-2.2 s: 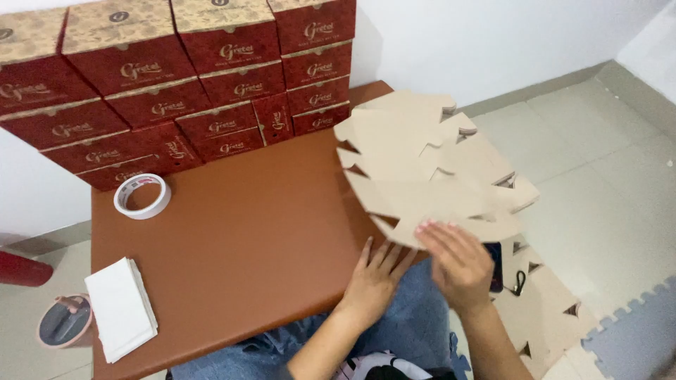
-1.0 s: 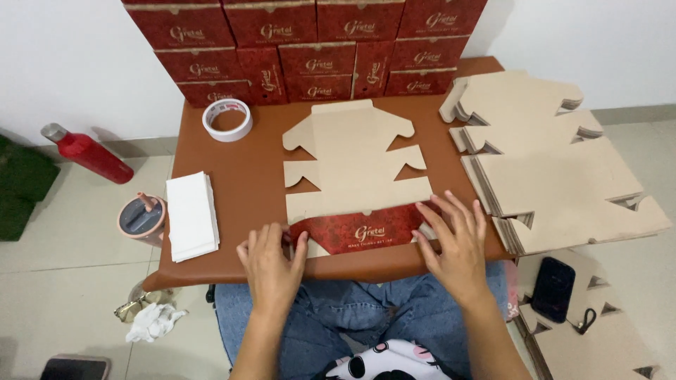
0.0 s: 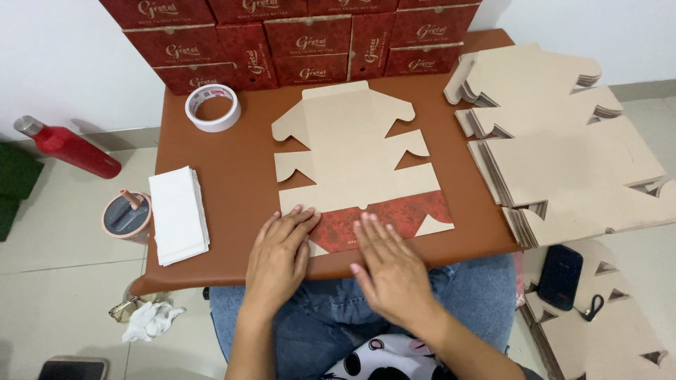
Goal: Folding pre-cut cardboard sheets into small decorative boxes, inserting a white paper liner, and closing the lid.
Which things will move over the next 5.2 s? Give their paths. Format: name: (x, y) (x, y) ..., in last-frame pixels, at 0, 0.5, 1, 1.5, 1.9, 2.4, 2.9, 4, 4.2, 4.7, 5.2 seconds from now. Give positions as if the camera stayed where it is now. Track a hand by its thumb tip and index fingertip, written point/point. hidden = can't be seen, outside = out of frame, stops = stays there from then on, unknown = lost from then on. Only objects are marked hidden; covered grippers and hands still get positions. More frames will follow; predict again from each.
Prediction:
red and tan cardboard box blank: (354, 172) (354, 176) (352, 190) (360, 207) (352, 197) (356, 196) (355, 195) (360, 223) (352, 214) (354, 213) (349, 215)
left hand: (305, 243)/(316, 215) (327, 291)/(315, 229) (326, 286)/(322, 241) (286, 236)/(279, 241) (298, 224)/(269, 193) (287, 221)/(278, 203) (305, 214)/(280, 182) (301, 227)/(287, 226) (305, 214)/(281, 197) (298, 216)/(288, 200) (311, 199)/(313, 146)
right hand: (352, 262)/(358, 220) (405, 276)/(415, 220) (405, 282)/(406, 216) (428, 225)/(446, 187) (415, 213)/(434, 173) (293, 256)/(291, 205) (407, 190)/(415, 158) (421, 206)/(423, 188) (404, 194)/(407, 161) (288, 254)/(301, 204) (381, 178)/(364, 145)

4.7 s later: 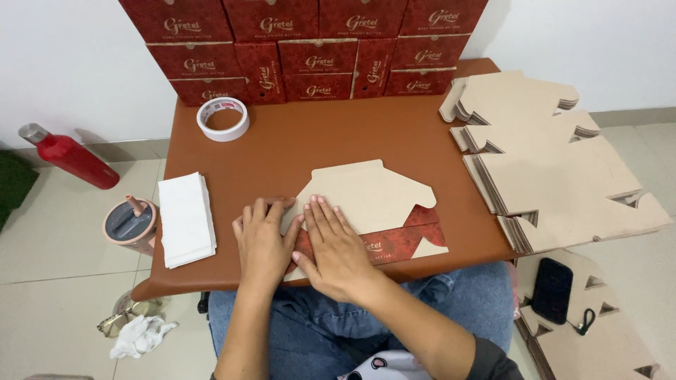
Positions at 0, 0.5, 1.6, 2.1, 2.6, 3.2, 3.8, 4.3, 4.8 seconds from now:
red and tan cardboard box blank: (357, 218) (351, 221) (363, 222) (338, 191) (347, 191) (342, 196) (379, 187) stops
left hand: (303, 220)/(294, 206) (316, 205)/(318, 155) (320, 186)/(321, 172) (258, 139)/(258, 139) (228, 233)/(226, 235) (246, 256)/(233, 236) (363, 250)/(342, 209) (325, 178)/(307, 150) (346, 219)/(324, 186)
right hand: (293, 256)/(306, 209) (382, 187)/(367, 156) (432, 209)/(437, 171) (356, 251)/(338, 220) (466, 192)/(437, 178) (316, 254)/(318, 230) (366, 228)/(366, 190) (354, 245)/(358, 212) (360, 239)/(357, 211)

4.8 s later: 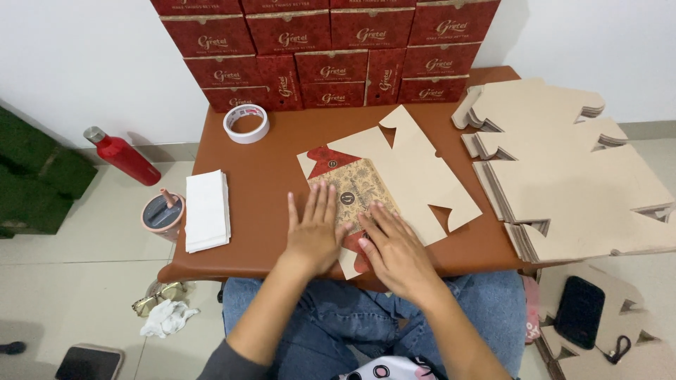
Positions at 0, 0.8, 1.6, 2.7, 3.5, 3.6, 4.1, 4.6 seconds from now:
red and tan cardboard box blank: (382, 190) (376, 190) (330, 201) (339, 198) (331, 190) (327, 190) (330, 191) (349, 204)
left hand: (351, 221)/(332, 189) (374, 268)/(316, 206) (334, 243)/(327, 214) (409, 292)/(395, 226) (346, 217)/(348, 211) (341, 215)/(345, 208) (320, 267)/(318, 232) (330, 229)/(327, 208)
right hand: (361, 240)/(361, 214) (356, 208)/(358, 167) (447, 257)/(429, 222) (407, 260)/(404, 226) (398, 246)/(392, 222) (381, 255)/(385, 221) (335, 257)/(333, 219) (352, 284)/(348, 244)

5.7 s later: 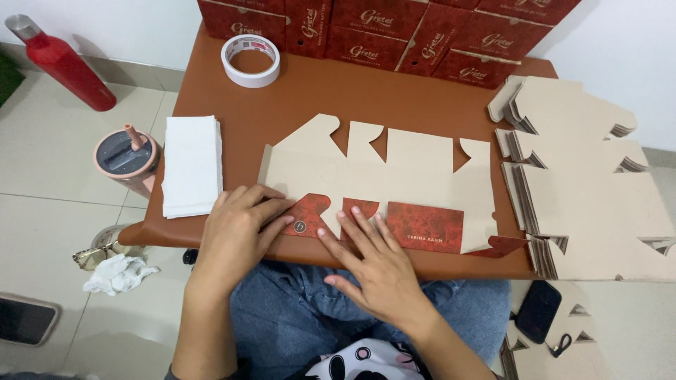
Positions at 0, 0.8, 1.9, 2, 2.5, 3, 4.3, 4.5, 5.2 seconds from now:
red and tan cardboard box blank: (380, 186) (378, 209) (382, 194) (380, 196) (393, 204) (380, 196) (373, 196) (375, 196) (388, 185)
left hand: (289, 219)/(290, 204) (245, 284)/(266, 235) (313, 253)/(339, 227) (328, 270)/(346, 239) (396, 264)/(397, 226) (426, 265)/(439, 228) (378, 267)/(384, 222) (333, 283)/(356, 233) (332, 218)/(341, 191)
right hand: (324, 278)/(320, 230) (301, 292)/(288, 277) (460, 307)/(457, 292) (496, 286)/(496, 265) (485, 249)/(483, 225) (470, 259)/(483, 233) (384, 267)/(394, 225) (393, 265)/(397, 227) (381, 267)/(387, 224)

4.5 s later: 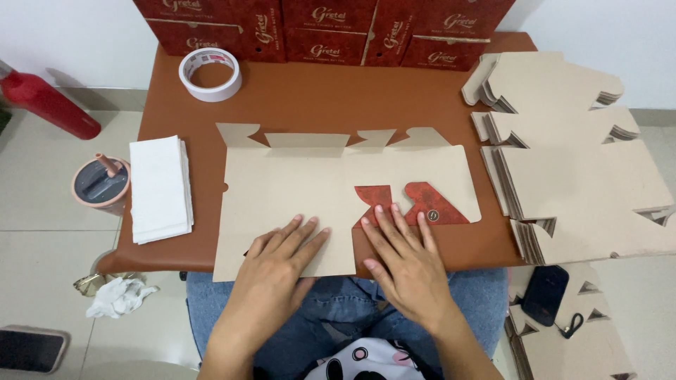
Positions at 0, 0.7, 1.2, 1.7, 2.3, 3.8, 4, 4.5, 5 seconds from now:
red and tan cardboard box blank: (340, 192) (350, 180) (350, 185) (356, 182) (326, 179) (349, 175) (343, 173) (319, 165) (312, 165)
left hand: (307, 284)/(324, 232) (298, 219)/(304, 190) (247, 306)/(273, 257) (262, 246)/(253, 214) (281, 281)/(263, 240) (332, 210)/(340, 177) (327, 203)/(324, 199) (323, 207)/(321, 206) (326, 207)/(334, 208)
right hand: (365, 259)/(366, 220) (352, 263)/(354, 218) (312, 270)/(306, 233) (287, 287)/(279, 248) (322, 295)/(308, 266) (383, 291)/(393, 262) (395, 268)/(389, 256) (387, 236)/(392, 226) (378, 241)/(366, 224)

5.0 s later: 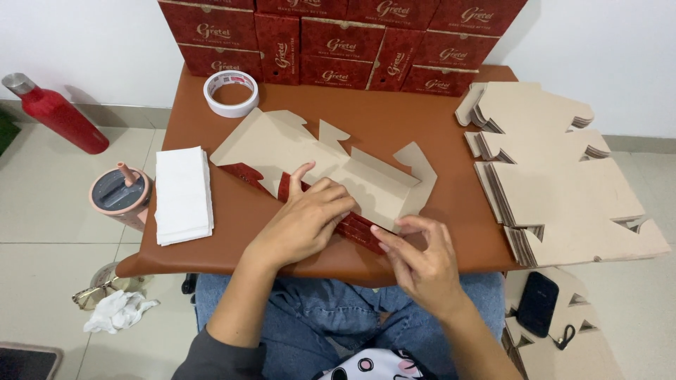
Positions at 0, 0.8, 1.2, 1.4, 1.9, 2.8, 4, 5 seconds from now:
red and tan cardboard box blank: (330, 177) (370, 171) (356, 166) (374, 169) (380, 169) (384, 164) (374, 157) (384, 160)
left hand: (342, 214)/(349, 216) (309, 192)/(335, 175) (371, 258)/(377, 248) (346, 240)/(353, 224) (342, 219)/(340, 222) (353, 212)/(352, 202) (339, 227)/(355, 209) (351, 196)/(353, 194)
right hand: (387, 246)/(377, 230) (384, 253)/(365, 228) (397, 206)/(391, 203) (384, 217)/(384, 215) (385, 209)/(381, 210) (440, 192)/(434, 174) (414, 202)/(394, 195) (395, 227)/(385, 215)

